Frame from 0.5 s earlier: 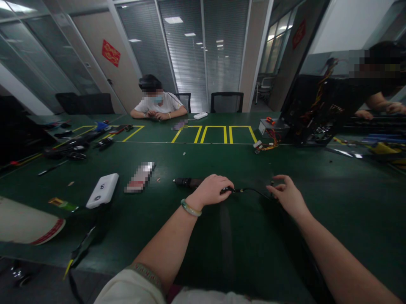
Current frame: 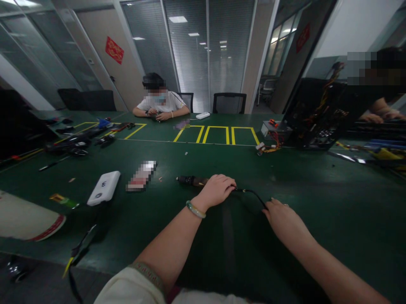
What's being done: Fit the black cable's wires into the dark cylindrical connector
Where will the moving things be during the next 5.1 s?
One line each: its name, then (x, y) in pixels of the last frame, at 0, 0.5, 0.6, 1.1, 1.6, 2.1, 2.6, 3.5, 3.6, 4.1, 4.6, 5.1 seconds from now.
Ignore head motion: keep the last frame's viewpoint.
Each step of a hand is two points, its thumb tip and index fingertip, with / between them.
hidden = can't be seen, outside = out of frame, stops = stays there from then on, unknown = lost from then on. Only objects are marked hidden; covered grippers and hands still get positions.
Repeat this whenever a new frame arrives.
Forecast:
black cable: (264, 205) (262, 198) (260, 196) (256, 196) (248, 206) (255, 214) (257, 217) (257, 218) (257, 218) (254, 217) (259, 221) (264, 224)
left hand: (234, 188)/(237, 187) (234, 188)/(237, 187) (234, 188)/(237, 187) (235, 191)/(238, 187) (236, 192)/(236, 189) (238, 192)/(238, 189) (238, 195)/(238, 192) (238, 198)/(238, 194) (238, 198)/(238, 195) (238, 197)/(238, 196) (240, 197)/(238, 194) (236, 198)/(239, 195)
right hand: (263, 212)/(263, 213) (264, 193)/(257, 184) (262, 193)/(254, 185) (253, 196)/(252, 195) (243, 191)/(242, 193) (244, 194)/(245, 195) (246, 195)/(245, 196) (244, 196)/(242, 196) (244, 196)/(242, 194) (243, 200)/(243, 198) stops

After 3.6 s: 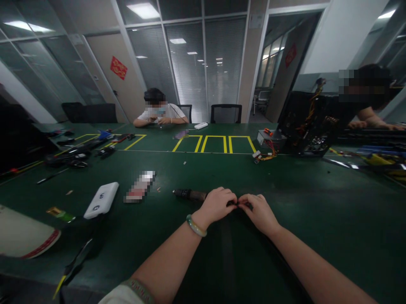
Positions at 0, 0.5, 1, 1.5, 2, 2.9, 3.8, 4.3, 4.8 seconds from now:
black cable: (255, 227) (253, 226) (257, 231) (262, 233) (263, 233) (263, 235) (265, 237) (262, 235) (262, 234)

